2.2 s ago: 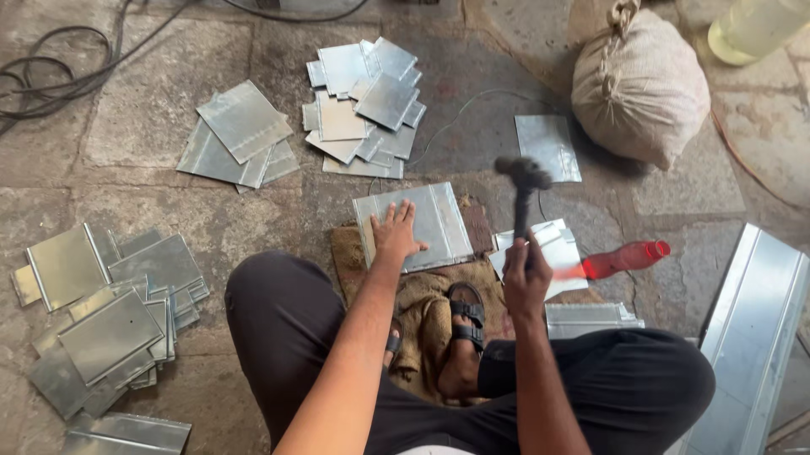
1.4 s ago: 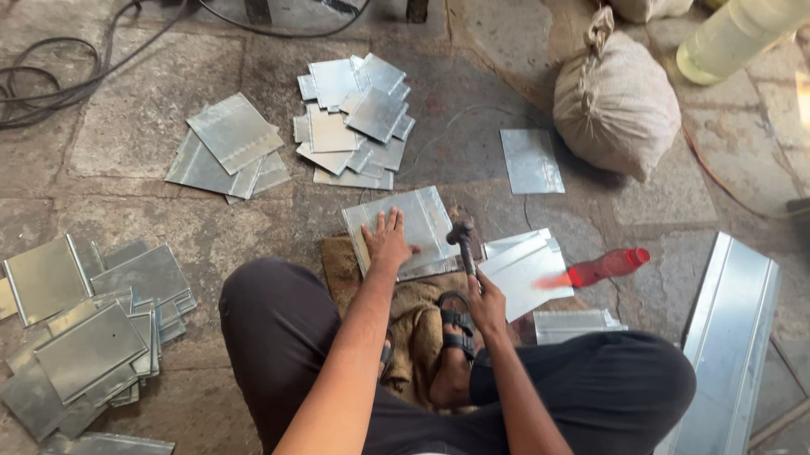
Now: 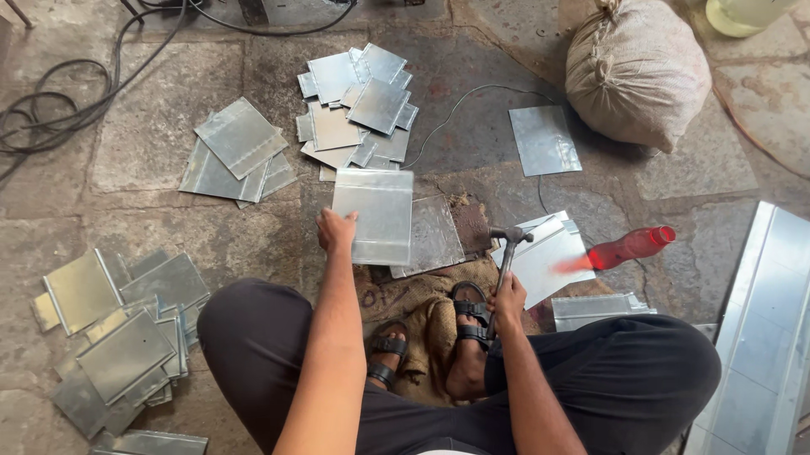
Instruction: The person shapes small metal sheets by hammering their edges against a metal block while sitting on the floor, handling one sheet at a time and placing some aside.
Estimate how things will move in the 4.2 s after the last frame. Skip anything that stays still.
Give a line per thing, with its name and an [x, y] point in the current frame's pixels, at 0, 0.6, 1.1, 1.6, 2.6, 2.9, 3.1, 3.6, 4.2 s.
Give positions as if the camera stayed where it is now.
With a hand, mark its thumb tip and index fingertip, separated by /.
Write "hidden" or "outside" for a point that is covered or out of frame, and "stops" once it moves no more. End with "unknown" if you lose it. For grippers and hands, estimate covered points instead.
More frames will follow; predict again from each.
hammer: [508, 258] [465, 266] [450, 247] [489, 267] [511, 256] [514, 252] [518, 266] [507, 264] [527, 269]
ridged metal sheet: [373, 216] [376, 238] [381, 227] [402, 237] [438, 262] [450, 271] [454, 275] [457, 273] [462, 268]
left hand: [358, 213]/[329, 213] [376, 274]/[363, 269] [385, 229]/[378, 206] [404, 235]/[400, 214] [447, 268]/[443, 247] [460, 279]/[455, 258] [466, 284]/[463, 262] [470, 278]/[468, 259] [472, 276]/[464, 255]
right hand: [508, 271]/[498, 274] [458, 283]/[458, 278] [441, 289]/[458, 266] [484, 309]/[479, 293] [510, 294]/[508, 279] [516, 286]/[512, 283] [518, 286]/[518, 275] [515, 276]/[515, 270] [536, 286]/[532, 280]

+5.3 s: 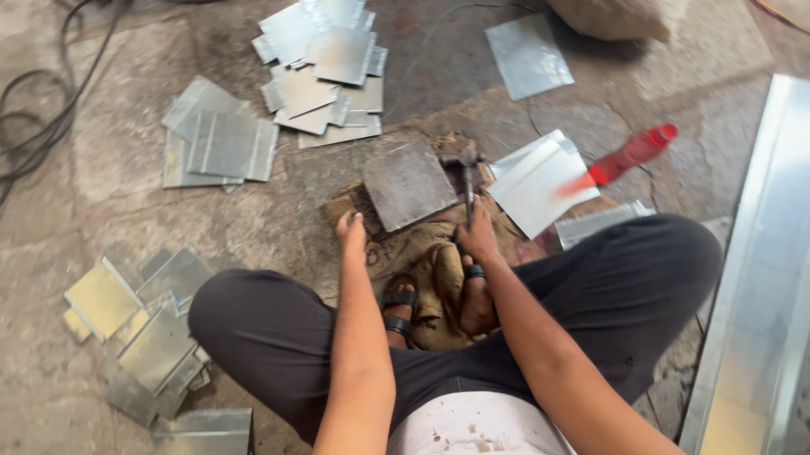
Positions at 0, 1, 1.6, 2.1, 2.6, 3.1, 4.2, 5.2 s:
hammer: [468, 185] [479, 199] [479, 199] [479, 199] [479, 199] [479, 199] [471, 198] [456, 202]
ridged metal sheet: [597, 227] [597, 227] [626, 269] [665, 198] [490, 114] [423, 189] [390, 198] [394, 201]
left hand: [359, 203]/[349, 197] [358, 216]/[356, 219] [373, 230]/[371, 232] [357, 217]/[358, 214] [349, 212]/[350, 209] [374, 214]/[367, 211] [354, 217]/[338, 213] [368, 217]/[334, 215]
right hand: [454, 218]/[478, 185] [616, 315]/[632, 312] [617, 288]/[608, 296] [698, 221]/[700, 220] [525, 138]/[522, 140] [453, 226]/[458, 231] [465, 209]/[462, 219] [465, 220]/[465, 227]

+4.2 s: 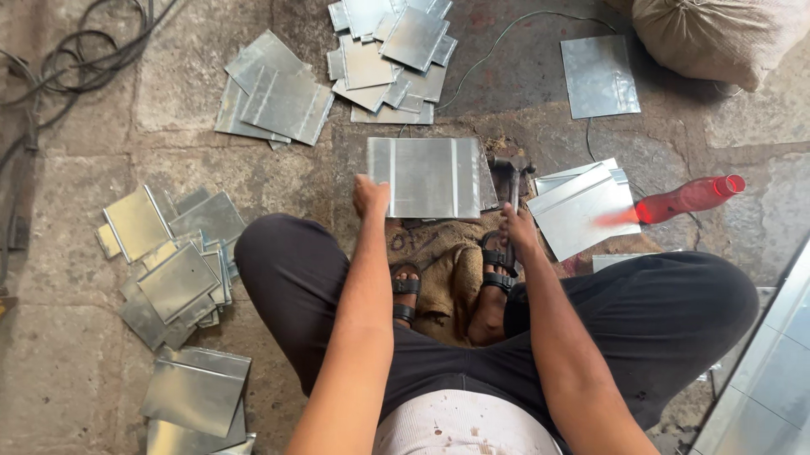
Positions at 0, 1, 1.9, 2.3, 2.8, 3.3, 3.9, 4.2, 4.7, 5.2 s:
hammer: [514, 192] [497, 193] [501, 166] [501, 193] [500, 205] [487, 211] [483, 213] [584, 198] [486, 207] [545, 208]
left hand: [385, 187]/[368, 180] [399, 191]/[364, 181] [399, 190]/[372, 188] [402, 188]/[373, 186] [406, 188]/[374, 184] [448, 192]/[435, 162] [411, 186]/[376, 178] stops
right hand: [503, 203]/[498, 214] [502, 214]/[499, 222] [507, 196]/[504, 206] [507, 224]/[504, 232] [505, 229]/[501, 242] [494, 230]/[490, 255] [486, 242]/[486, 257] [563, 234]/[541, 235] [500, 247]/[493, 262] [529, 232]/[519, 252]

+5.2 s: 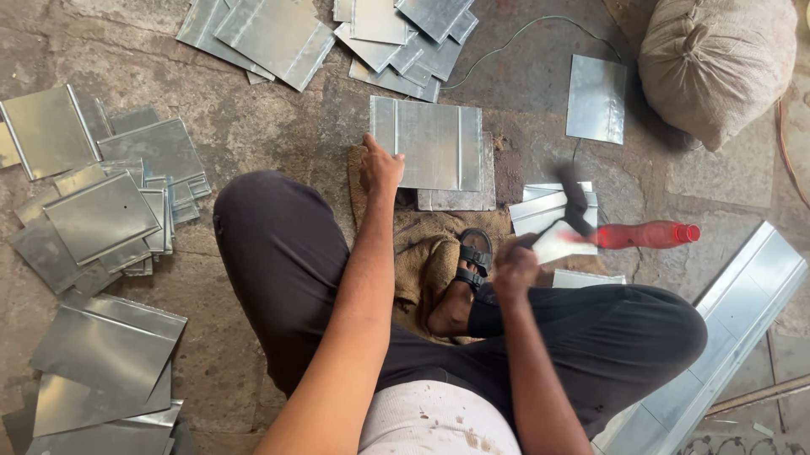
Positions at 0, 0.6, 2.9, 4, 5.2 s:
hammer: [557, 217] [718, 306] [514, 175] [675, 129] [488, 172]
ridged metal sheet: [425, 144] [428, 142] [431, 144] [432, 154] [432, 162]
right hand: [531, 238]/[510, 255] [635, 282]/[616, 250] [503, 209]/[497, 213] [633, 193]/[592, 197] [498, 206]/[490, 222]

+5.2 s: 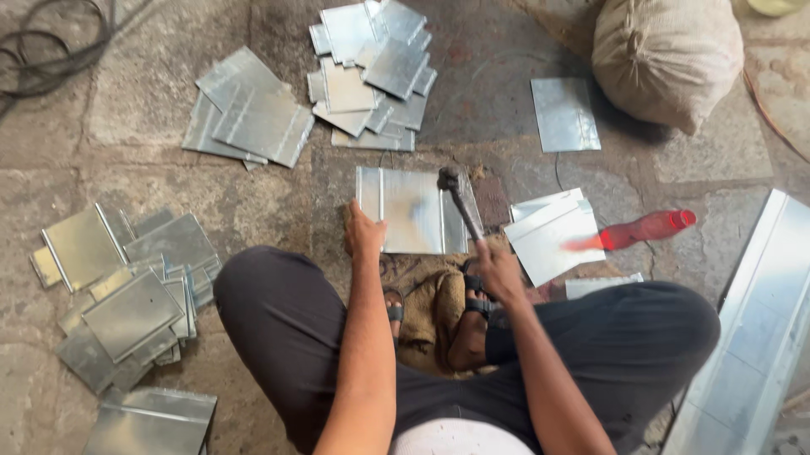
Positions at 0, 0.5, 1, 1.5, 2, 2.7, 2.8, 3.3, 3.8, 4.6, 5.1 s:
hammer: [463, 210] [583, 223] [618, 164] [487, 189] [499, 206] [504, 192] [464, 210] [487, 191] [471, 204] [484, 192] [463, 235]
right hand: [479, 240]/[478, 256] [532, 240]/[517, 234] [581, 221]/[551, 230] [499, 227]/[495, 244] [492, 249]/[492, 237] [500, 231]/[493, 233] [478, 231]/[476, 239] [488, 225]/[486, 241] [484, 234]/[481, 250] [493, 233]/[485, 250] [476, 259]/[480, 273]

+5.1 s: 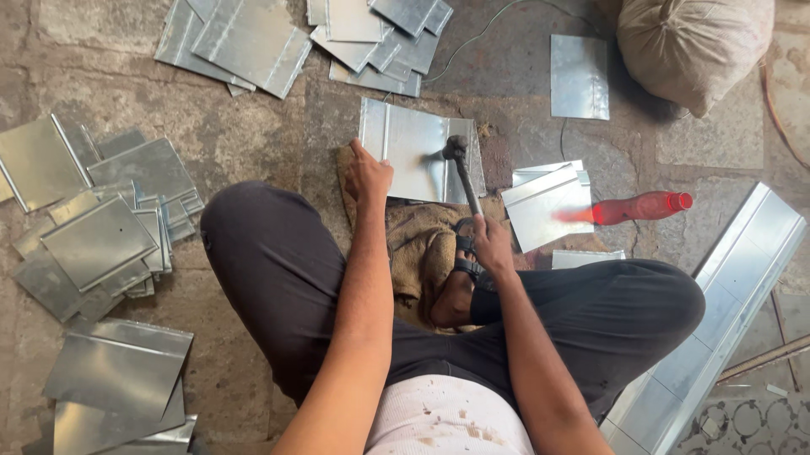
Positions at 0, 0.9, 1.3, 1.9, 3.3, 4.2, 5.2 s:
hammer: [466, 182] [567, 150] [467, 190] [470, 200] [511, 182] [512, 191] [507, 190]
ridged metal sheet: [413, 152] [415, 150] [410, 149] [409, 147] [410, 141] [444, 141] [420, 148]
left hand: [385, 161]/[356, 142] [384, 160]/[355, 143] [383, 161]/[353, 142] [382, 157]/[349, 139] [384, 154]/[353, 142] [409, 171]/[396, 178] [417, 173]/[373, 148]
right hand: [477, 209]/[477, 223] [549, 219]/[525, 229] [482, 226]/[477, 239] [480, 236]/[474, 252] [515, 235]/[497, 249] [508, 209]/[497, 220] [491, 204]/[487, 212]

